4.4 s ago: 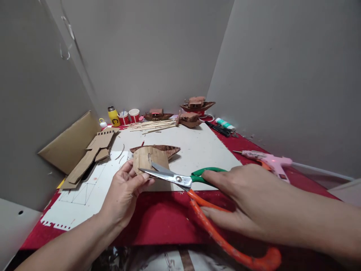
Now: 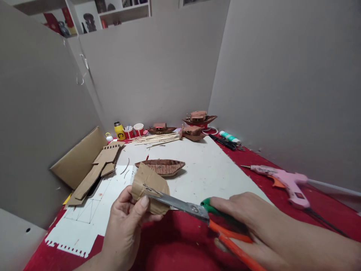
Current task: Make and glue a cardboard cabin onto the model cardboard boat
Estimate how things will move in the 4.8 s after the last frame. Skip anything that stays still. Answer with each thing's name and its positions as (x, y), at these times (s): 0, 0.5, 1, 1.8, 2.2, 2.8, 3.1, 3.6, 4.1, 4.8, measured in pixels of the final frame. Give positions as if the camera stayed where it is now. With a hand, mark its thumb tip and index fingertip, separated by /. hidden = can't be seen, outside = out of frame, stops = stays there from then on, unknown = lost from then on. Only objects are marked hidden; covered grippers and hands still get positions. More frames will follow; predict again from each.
green and orange scissors: hidden (208, 219) (207, 219) (194, 214) (183, 204) stops
curved cardboard cabin piece: (150, 190) (151, 189) (151, 191) (119, 172) (124, 166) (118, 165) (126, 174) (141, 176) (121, 164) (146, 188)
left hand: (150, 197)/(148, 188) (150, 193)/(148, 185) (150, 197)/(150, 189) (116, 175)/(113, 170) (120, 172)/(116, 170) (119, 172)/(118, 174) (126, 173)/(127, 173) (138, 170)/(136, 172) (115, 163)/(114, 157) (143, 180)/(142, 178)

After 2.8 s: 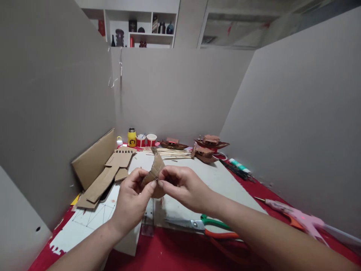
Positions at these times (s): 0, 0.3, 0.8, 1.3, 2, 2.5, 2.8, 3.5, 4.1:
curved cardboard cabin piece: (155, 172) (161, 184) (176, 188) (156, 171) (184, 202) (180, 208) (188, 213) (185, 189) (166, 187)
left hand: (157, 180)/(154, 181) (164, 183)/(161, 182) (175, 182)/(168, 183) (154, 169)/(148, 163) (185, 194)/(178, 191) (183, 197)/(174, 186) (181, 195)/(175, 183) (168, 181)/(170, 178) (161, 180)/(160, 171)
right hand: (160, 183)/(163, 188) (166, 187)/(168, 188) (182, 194)/(185, 197) (194, 251)/(187, 247) (189, 199)/(179, 186) (183, 201)/(179, 196) (191, 201)/(189, 203) (190, 181)/(188, 182) (237, 233)/(229, 232)

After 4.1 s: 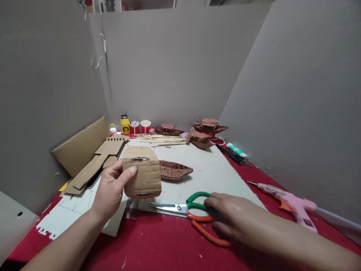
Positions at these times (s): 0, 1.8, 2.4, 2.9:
curved cardboard cabin piece: (142, 173) (144, 164) (146, 171) (143, 169)
left hand: (136, 167)/(138, 157) (143, 164)/(146, 159) (139, 165)/(145, 159) (136, 164)/(138, 159)

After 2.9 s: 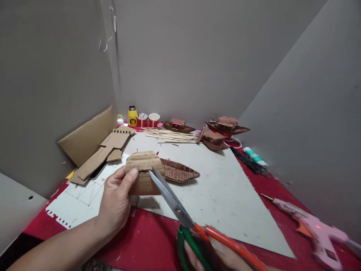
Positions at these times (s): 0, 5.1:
curved cardboard cabin piece: (144, 173) (147, 198)
left hand: (137, 168)/(140, 161) (159, 182)/(159, 191)

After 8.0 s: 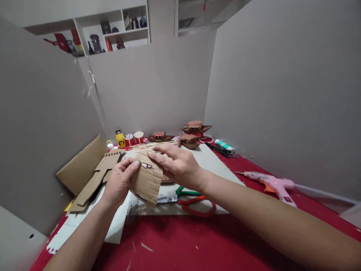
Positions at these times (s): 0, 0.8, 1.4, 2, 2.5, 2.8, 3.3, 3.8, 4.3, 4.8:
curved cardboard cabin piece: (146, 177) (158, 165) (174, 128) (202, 121) (205, 122) (193, 134) (173, 154) (163, 166) (164, 165) (166, 168)
brown cardboard boat hull: (166, 179) (166, 179) (166, 168) (159, 164) (151, 160) (160, 166) (163, 175) (172, 188) stops
left hand: (142, 162)/(141, 165) (158, 168)/(156, 164) (155, 162)/(153, 161) unknown
right hand: (158, 161)/(150, 155) (172, 162)/(164, 164) (165, 143)/(169, 142) (183, 136)/(189, 138) (184, 138)/(189, 139) (180, 146)/(179, 142) (168, 159)/(171, 159) (170, 161)/(167, 162) (172, 162)/(167, 164) (171, 164)/(168, 165)

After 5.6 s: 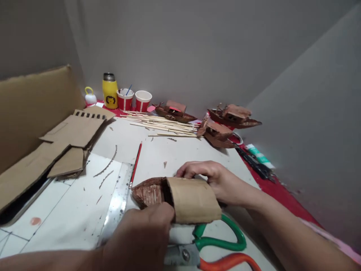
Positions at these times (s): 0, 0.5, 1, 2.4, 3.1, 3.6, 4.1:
curved cardboard cabin piece: (193, 200) (192, 200) (195, 200) (190, 198) (191, 195) (188, 194) outside
brown cardboard boat hull: (161, 193) (161, 193) (161, 193) (158, 202) (161, 198) (146, 177) (123, 187)
left hand: (164, 225)/(169, 235) (157, 238)/(174, 235) unknown
right hand: (183, 188)/(188, 189) (180, 186)/(184, 191) (181, 185)/(184, 191) (194, 189)/(184, 191) (197, 185)/(192, 189) (198, 182)/(190, 181) unknown

